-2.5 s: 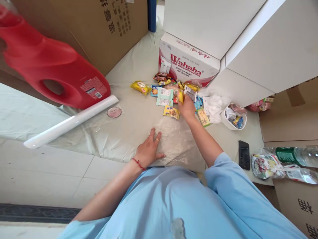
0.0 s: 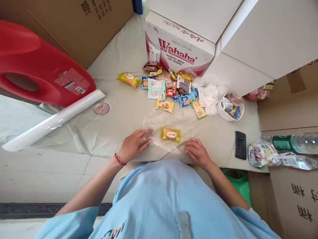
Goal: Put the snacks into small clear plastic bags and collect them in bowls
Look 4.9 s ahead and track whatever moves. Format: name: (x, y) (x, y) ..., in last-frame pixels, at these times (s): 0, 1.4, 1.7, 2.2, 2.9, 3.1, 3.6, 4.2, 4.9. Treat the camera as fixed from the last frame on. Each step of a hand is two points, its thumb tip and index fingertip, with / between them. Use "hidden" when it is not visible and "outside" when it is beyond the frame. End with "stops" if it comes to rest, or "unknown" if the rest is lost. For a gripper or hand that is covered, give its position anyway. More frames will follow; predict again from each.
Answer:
yellow wrapped snack cake: (170, 135) (167, 134) (168, 133) (172, 131) (168, 129) (209, 117) (237, 109) (235, 108) (251, 114)
small clear plastic bag: (168, 133) (161, 133) (171, 134) (179, 133) (170, 129) (211, 116) (237, 108) (235, 108) (252, 113)
white bowl of bagged snacks: (231, 108) (231, 108) (231, 108) (231, 108) (231, 108) (231, 108) (231, 108) (230, 107) (241, 111)
left hand: (150, 141)/(151, 144) (136, 124)/(142, 123) (162, 130)/(160, 131) (170, 139)/(174, 133) (150, 143)/(154, 141) (150, 143)/(153, 141) (149, 143)/(153, 141) (145, 142)/(148, 141) (144, 140)/(148, 139)
right hand: (187, 151)/(183, 151) (173, 137)/(163, 135) (172, 139)/(163, 136) (187, 133)/(187, 130) (168, 135)/(165, 128) (204, 121)/(201, 117) (241, 108)/(244, 106) (244, 114)/(245, 110) (241, 123)/(239, 121)

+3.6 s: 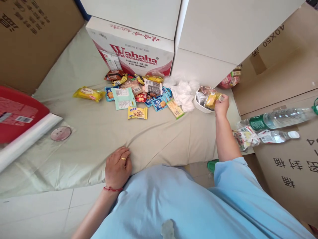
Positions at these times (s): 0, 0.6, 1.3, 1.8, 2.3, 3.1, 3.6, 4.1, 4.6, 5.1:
yellow wrapped snack cake: (212, 100) (210, 101) (226, 103) (235, 93) stops
small clear plastic bag: (212, 100) (210, 100) (226, 102) (235, 93) stops
white bowl of bagged snacks: (205, 101) (204, 100) (217, 102) (224, 95) stops
yellow wrapped snack cake: (89, 94) (89, 94) (89, 94) (89, 94) (94, 96) (121, 111) stops
small clear plastic bag: hidden hidden hidden hidden hidden hidden (186, 98) (173, 127) (161, 132) (156, 132)
left hand: (127, 158)/(131, 154) (120, 158)/(124, 156) (119, 156)/(124, 154) (118, 156)/(123, 154) (100, 102)/(93, 86) (121, 154)/(119, 145) (144, 154)/(148, 153) (142, 145)/(146, 148) (149, 138)/(150, 142) (148, 143)/(148, 145)
right hand: (216, 99)/(219, 96) (220, 104)/(220, 99) (220, 113)/(218, 112) (228, 103)/(228, 101) (217, 124)/(215, 122) (184, 96)/(183, 94) (185, 102)/(185, 95) (174, 129)/(174, 128) (181, 130)/(182, 131) (163, 135)/(166, 134)

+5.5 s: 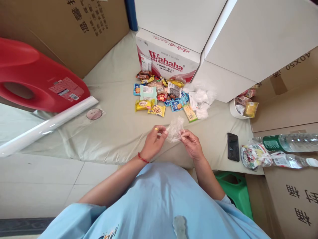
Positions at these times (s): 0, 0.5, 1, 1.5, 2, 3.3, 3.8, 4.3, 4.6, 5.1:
yellow wrapped snack cake: (145, 105) (145, 105) (145, 105) (145, 105) (145, 105) (145, 105) (145, 105) (145, 105) (141, 105) (175, 133)
small clear plastic bag: (175, 130) (179, 133) (174, 133) (162, 129) (166, 138) (171, 134) (170, 137) (175, 144) stops
left hand: (168, 131)/(166, 132) (161, 128)/(154, 130) (153, 141)/(155, 130) (145, 120)/(143, 126) (140, 134)/(137, 123) (158, 120)/(157, 124) (160, 130)/(163, 131) (158, 138)/(160, 128) (155, 141)/(158, 128) (155, 141)/(158, 127)
right hand: (182, 138)/(182, 138) (194, 140)/(194, 140) (197, 131)/(197, 126) (175, 131)/(169, 130) (192, 151)/(187, 148) (188, 135)/(188, 138) (181, 144)/(179, 138) (184, 135)/(178, 134) (145, 108)/(140, 102) (176, 124)/(179, 132)

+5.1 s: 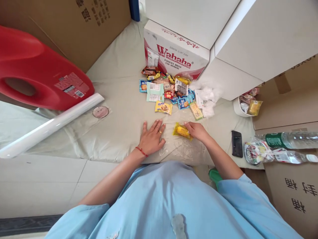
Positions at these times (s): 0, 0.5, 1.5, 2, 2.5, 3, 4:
small clear plastic bag: (181, 143) (181, 143) (180, 130) (187, 132) (182, 135) (188, 136) (187, 135)
left hand: (163, 139)/(166, 125) (162, 139)/(171, 129) (168, 119)/(166, 117) (182, 138)/(186, 134) (171, 136)/(178, 136) (184, 129)/(176, 114) (182, 139)/(185, 133)
right hand: (185, 123)/(187, 130) (182, 138)/(181, 129) (201, 133)/(200, 132) (186, 116)/(186, 113) (183, 141)/(178, 136) (183, 138)/(180, 136) (194, 130)/(193, 132)

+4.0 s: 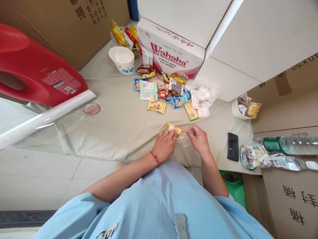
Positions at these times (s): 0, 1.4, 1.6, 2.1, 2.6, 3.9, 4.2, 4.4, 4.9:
white bowl of bagged snacks: (242, 109) (242, 109) (242, 109) (240, 106) (242, 105) (246, 96) stops
yellow wrapped snack cake: (174, 130) (246, 107) (243, 105) (247, 104) (249, 106) hidden hidden hidden hidden
small clear plastic bag: (181, 135) (246, 106) (243, 104) (248, 103) (249, 106) hidden hidden hidden hidden
white paper bowl with blue pattern: (122, 60) (122, 60) (122, 60) (122, 60) (122, 60) (123, 59) (137, 74) (168, 123) (167, 131)
left hand: (174, 140)/(178, 134) (142, 143)/(144, 141) (142, 142)/(144, 141) (142, 142)/(145, 141) (142, 140)/(145, 140) (131, 70)/(125, 65) (141, 91)/(143, 92) (161, 133)/(164, 135) (155, 141)/(166, 134)
right hand: (186, 131)/(186, 132) (253, 101)/(250, 99) (249, 102)/(249, 99) (243, 109)/(248, 101) (243, 113)/(253, 107) (236, 122)/(235, 122) unknown

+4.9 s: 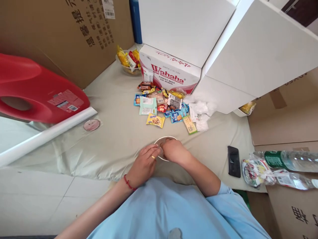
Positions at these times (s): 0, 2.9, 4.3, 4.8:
clear plastic bowl: (129, 64) (126, 70) hidden (228, 128)
bunch of yellow, red and brown snack packets: (128, 58) (125, 65) (177, 117) (176, 113)
left hand: (154, 158)/(165, 151) (131, 79)/(131, 79) (188, 153)/(195, 148) (180, 132)/(185, 130)
right hand: (164, 150)/(163, 147) (228, 169)/(228, 168) unknown

